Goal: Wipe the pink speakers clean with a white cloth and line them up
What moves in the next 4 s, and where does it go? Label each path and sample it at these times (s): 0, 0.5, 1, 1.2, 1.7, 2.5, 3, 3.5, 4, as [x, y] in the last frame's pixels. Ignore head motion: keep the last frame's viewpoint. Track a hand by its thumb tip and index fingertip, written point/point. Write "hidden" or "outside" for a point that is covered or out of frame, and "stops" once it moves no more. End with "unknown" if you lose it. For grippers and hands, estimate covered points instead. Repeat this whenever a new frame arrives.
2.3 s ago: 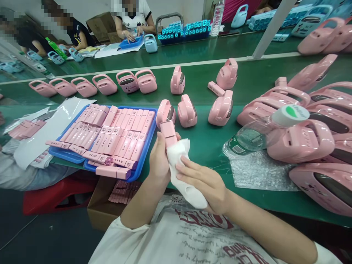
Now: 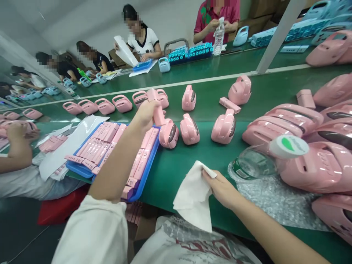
white cloth: [194, 197] [195, 189] [195, 183] [195, 181] [221, 166] [192, 176] [193, 168] [178, 186] [210, 189]
pink stick-shaped microphone: [156, 107] [176, 108] [185, 108] stops
pink speaker with handle: [161, 99] [161, 99] [156, 97] [150, 92] [181, 188] [177, 172] [173, 170] [165, 168] [178, 188]

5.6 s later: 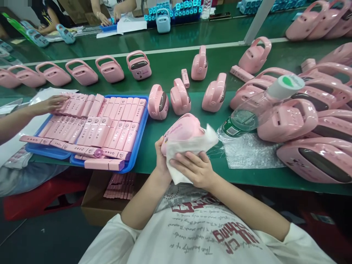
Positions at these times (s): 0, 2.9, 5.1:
white cloth: [190, 153] hidden [183, 122]
pink speaker with handle: [183, 135] [168, 54] [168, 54]
pink speaker with handle: [139, 66] [142, 65] [164, 122]
left hand: [170, 140]/[185, 146] [139, 39]/[128, 44] [144, 122]/[176, 122]

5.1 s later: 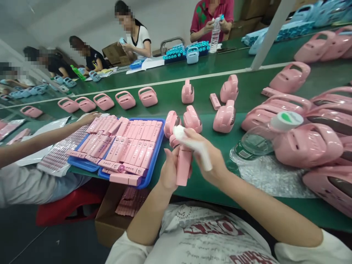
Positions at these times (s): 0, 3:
white cloth: [195, 147] [193, 163]
pink speaker with handle: [147, 96] [158, 94]
pink stick-shaped microphone: [184, 165] [197, 99]
left hand: [164, 146]/[189, 144] [153, 90]/[154, 89]
right hand: [194, 154]/[182, 146] [195, 154]/[183, 167]

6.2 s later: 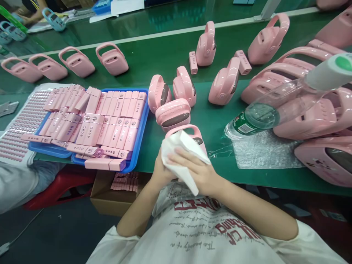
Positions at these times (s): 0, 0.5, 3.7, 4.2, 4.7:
white cloth: [183, 157] [214, 133] hidden hidden hidden
pink speaker with handle: [186, 151] [193, 152] [180, 147] [183, 149] [186, 147]
clear plastic bottle with white cap: [281, 104] [281, 104] hidden hidden [259, 99]
right hand: [182, 174]/[169, 160] [208, 140]/[193, 124] unknown

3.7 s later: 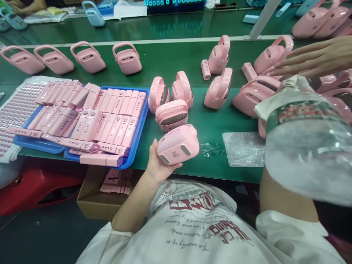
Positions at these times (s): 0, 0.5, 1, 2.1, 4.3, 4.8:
white cloth: hidden hidden hidden [192, 154] [216, 135] [207, 139]
pink speaker with handle: [178, 144] [181, 147] [183, 145] [174, 146] [174, 19] [172, 45]
left hand: [158, 136]/[174, 140] [188, 165]/[168, 136] [189, 157]/[175, 134] [185, 161]/[166, 137] [169, 52]/[163, 19] [175, 65]/[165, 48]

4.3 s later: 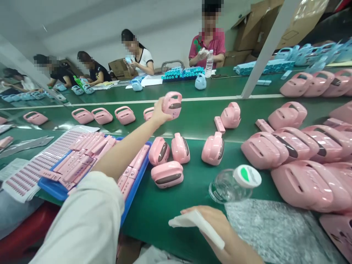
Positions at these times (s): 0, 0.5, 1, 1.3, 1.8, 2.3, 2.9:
white cloth: [197, 224] [193, 220] [190, 217] [188, 224] [188, 216] [183, 220] [181, 201]
pink speaker with handle: [172, 105] [175, 109] [178, 113] stops
left hand: [171, 118]/[167, 101] [179, 120]/[171, 109] [145, 132]/[146, 127] [134, 172]/[134, 167] [111, 172]/[105, 165] [100, 170]/[95, 163] unknown

